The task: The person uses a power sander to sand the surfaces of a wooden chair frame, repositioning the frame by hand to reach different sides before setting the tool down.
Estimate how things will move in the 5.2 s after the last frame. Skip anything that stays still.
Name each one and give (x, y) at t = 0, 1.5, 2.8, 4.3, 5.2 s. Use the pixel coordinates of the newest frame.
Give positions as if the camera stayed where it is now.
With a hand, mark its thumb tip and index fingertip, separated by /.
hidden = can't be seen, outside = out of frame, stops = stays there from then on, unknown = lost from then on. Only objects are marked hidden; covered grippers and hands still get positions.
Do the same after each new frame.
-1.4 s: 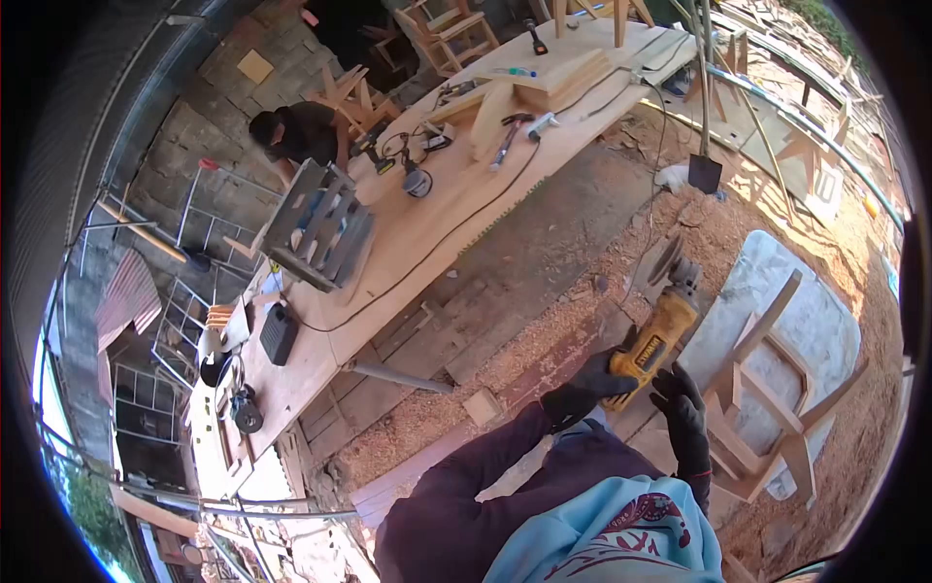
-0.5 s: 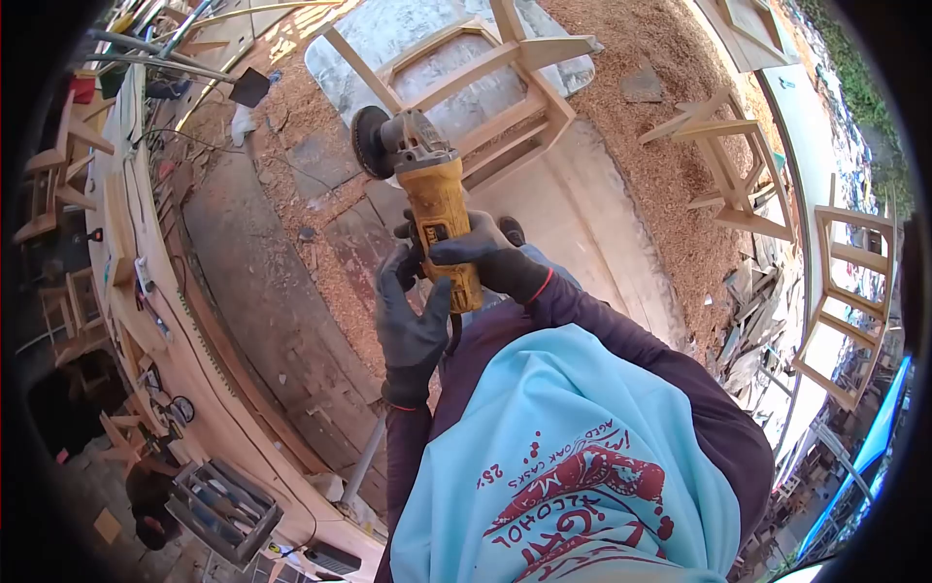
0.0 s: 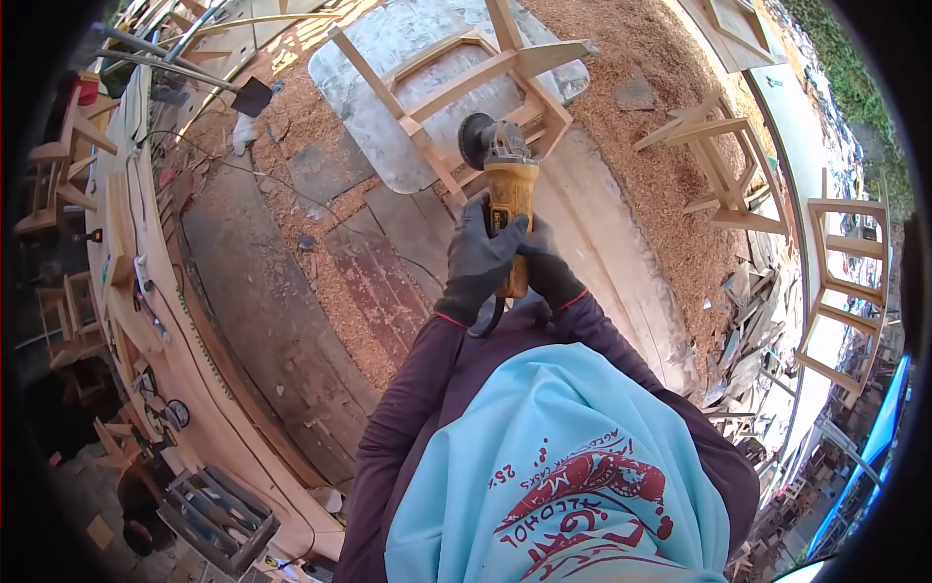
yellow angle grinder with sanding disc: (507, 189) (528, 126) (531, 144) (559, 154) (548, 152)
left hand: (522, 220)/(494, 201) (546, 129)/(538, 135) (529, 150)/(520, 155) (478, 168)/(459, 149) (540, 166)/(533, 161)
right hand: (502, 231)/(500, 211) (530, 150)/(534, 135) (527, 160)/(538, 155) (550, 170)/(559, 164) (535, 163)/(538, 165)

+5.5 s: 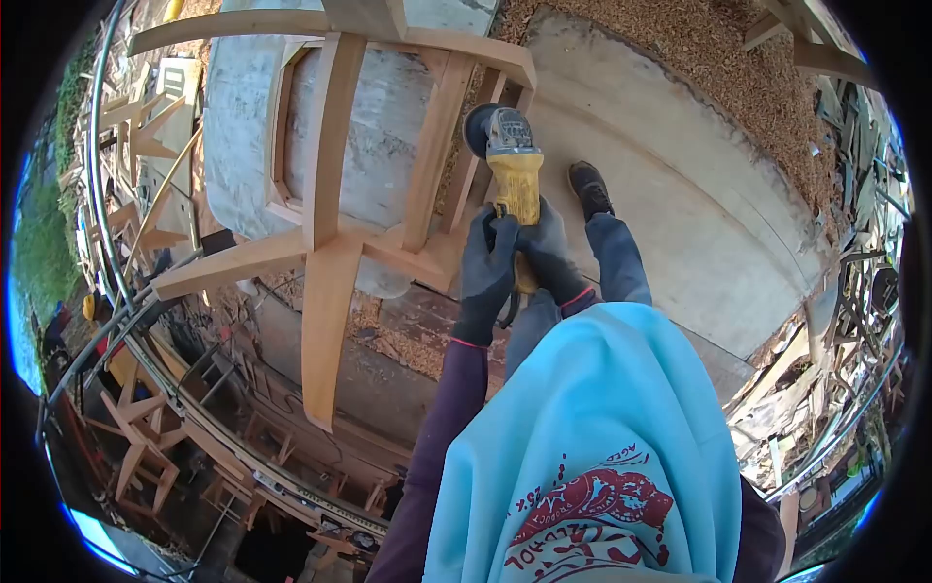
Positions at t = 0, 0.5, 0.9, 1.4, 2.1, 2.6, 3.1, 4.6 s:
yellow angle grinder with sanding disc: (514, 178) (475, 144) (464, 121) (458, 106) (430, 85) (443, 88) (467, 95) (463, 139)
left hand: (511, 225)/(506, 209) (505, 157)/(495, 158) (492, 125)/(485, 128) (484, 103)/(480, 110) (451, 76)/(452, 84) (468, 81)/(466, 88) (494, 86)/(486, 89) (482, 126)/(478, 136)
right hand: (498, 220)/(510, 195) (495, 180)/(506, 155) (480, 154)/(495, 130) (475, 140)/(490, 117) (452, 113)/(464, 92) (467, 119)/(477, 95) (486, 136)/(502, 105) (496, 174)/(497, 140)

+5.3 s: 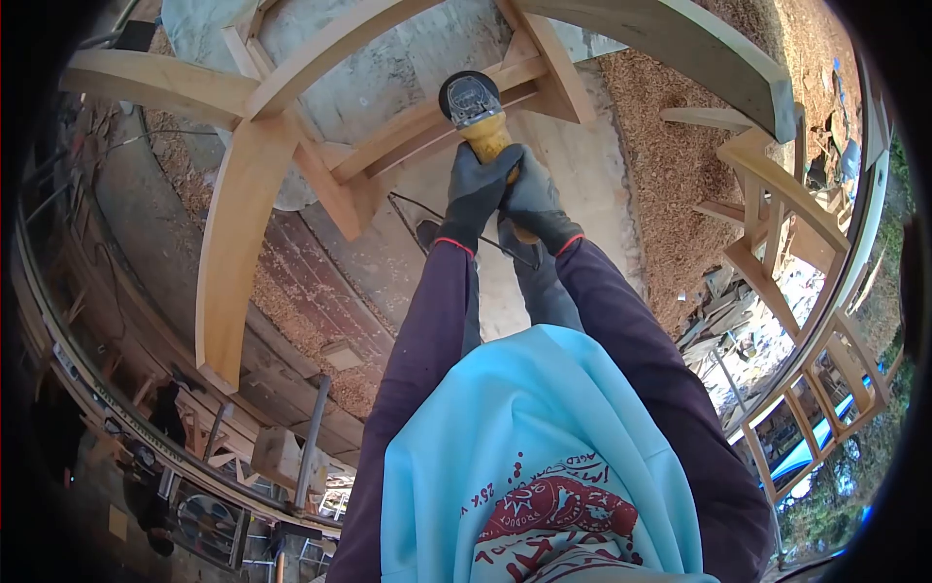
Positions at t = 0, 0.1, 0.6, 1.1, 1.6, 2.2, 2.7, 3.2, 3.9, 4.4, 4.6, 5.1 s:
yellow angle grinder with sanding disc: (485, 136) (509, 126) (518, 73) (500, 46) (515, 66) (534, 109) (476, 145) (518, 103) (504, 48) (525, 83) (530, 100) (513, 117)
left hand: (516, 149)/(492, 143) (537, 140)/(509, 134) (551, 88)/(529, 84) (535, 57)/(515, 53) (551, 80)/(531, 75) (562, 129)/(538, 118) (512, 153)/(489, 147) (546, 122)/(525, 113) (538, 61)/(520, 58) (561, 99)/(539, 91) (560, 119)/(539, 108) (544, 134)/(523, 124)
right hand: (484, 185)/(506, 159) (503, 177)/(526, 153) (510, 121)/(537, 103) (493, 97)/(522, 74) (505, 118)/(533, 93) (523, 158)/(549, 139) (481, 193)/(502, 167) (510, 155)/(536, 134) (495, 100)/(523, 77) (511, 134)/(541, 112) (518, 153)/(546, 130) (508, 168)/(533, 145)

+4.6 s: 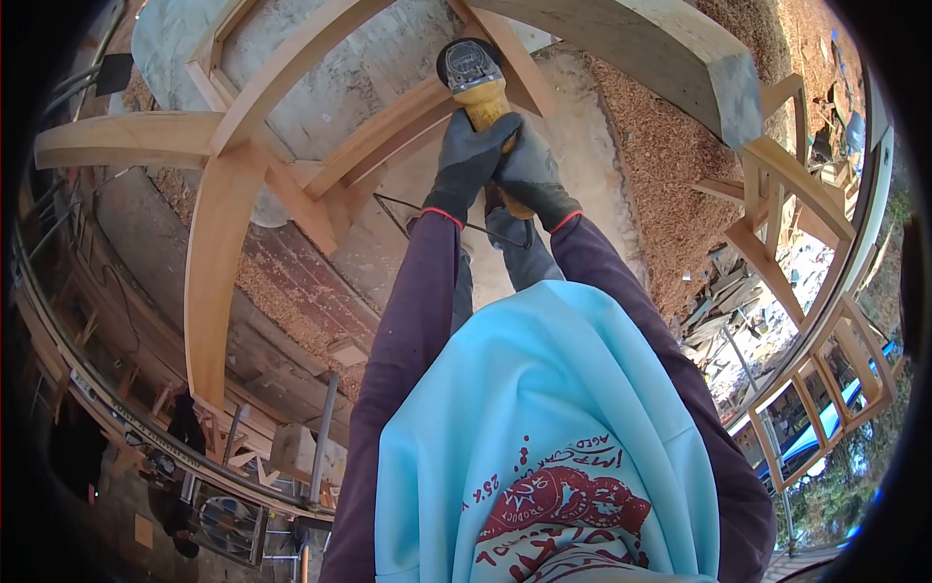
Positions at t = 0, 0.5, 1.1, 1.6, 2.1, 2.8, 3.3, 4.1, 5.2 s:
yellow angle grinder with sanding disc: (482, 101) (466, 120) (466, 125) (382, 221) (399, 209) (408, 189) (428, 172) (473, 104) (469, 80)
left hand: (514, 118)/(494, 107) (498, 136)/(480, 125) (496, 139)/(476, 132) (461, 157)/(443, 122) (509, 108)/(474, 56) (512, 107)/(481, 57) (410, 202)/(383, 190) (496, 120)/(483, 119) (493, 93)/(480, 96)
right hand: (474, 157)/(504, 129) (465, 174)/(492, 146) (471, 178)/(492, 150) (416, 258)/(416, 232) (438, 258)/(439, 230) (438, 254)/(441, 221) (444, 223)/(458, 189) (471, 150)/(493, 134) (463, 125)/(491, 107)

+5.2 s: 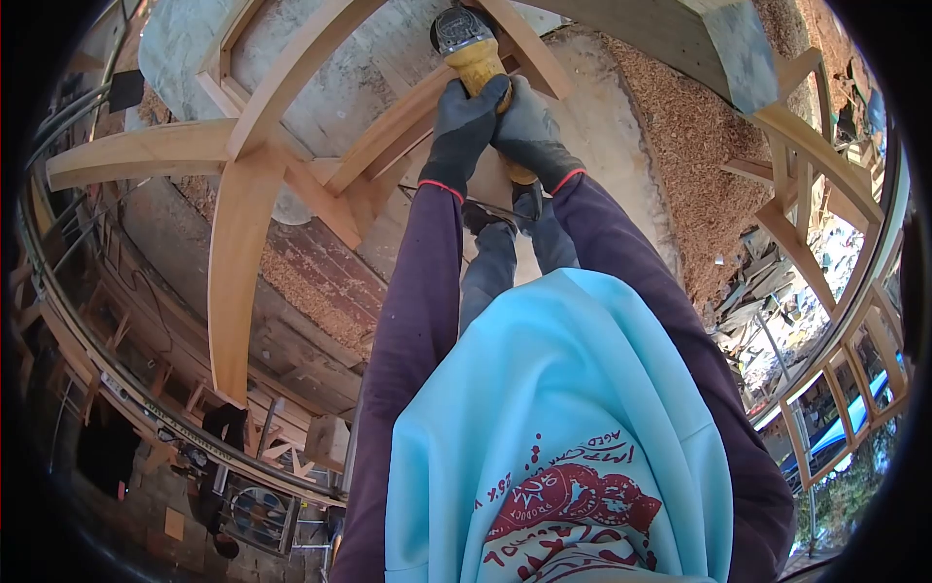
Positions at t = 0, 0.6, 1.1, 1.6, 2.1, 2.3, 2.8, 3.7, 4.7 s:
yellow angle grinder with sanding disc: (478, 67) (489, 82) (490, 80) (454, 46) (456, 44) (455, 41) (484, 79) (493, 93) (474, 108)
left hand: (502, 78)/(490, 82) (517, 99)/(503, 95) (517, 96)/(501, 93) (482, 58)/(471, 61) (482, 57)/(470, 60) (479, 54)/(469, 57) (511, 99)/(496, 96) (518, 112)/(502, 107) (505, 122)/(482, 122)
right hand: (476, 113)/(504, 92) (493, 129)/(515, 108) (491, 128)/(514, 109) (458, 96)/(486, 74) (461, 92)/(485, 73) (459, 88)/(484, 71) (480, 128)/(507, 107) (495, 139)/(518, 119) (482, 157)/(504, 130)

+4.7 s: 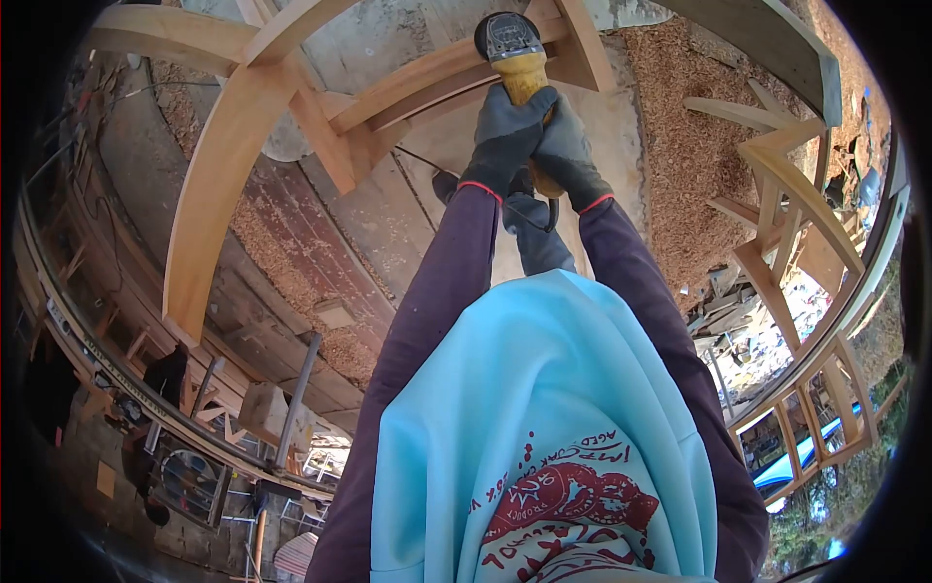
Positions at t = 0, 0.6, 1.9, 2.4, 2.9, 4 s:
yellow angle grinder with sanding disc: (520, 74) (478, 88) (365, 145) (345, 112) (335, 94) (350, 123)
left hand: (551, 95)/(521, 92) (510, 102)/(485, 104) (383, 146)/(381, 153) (364, 112)/(360, 121) (355, 97)/(350, 109) (369, 126)/(368, 131)
right hand: (515, 123)/(541, 104) (480, 142)/(502, 117) (384, 183)/(399, 150) (361, 152)/(378, 120) (353, 135)/(369, 102) (368, 164)/(383, 131)

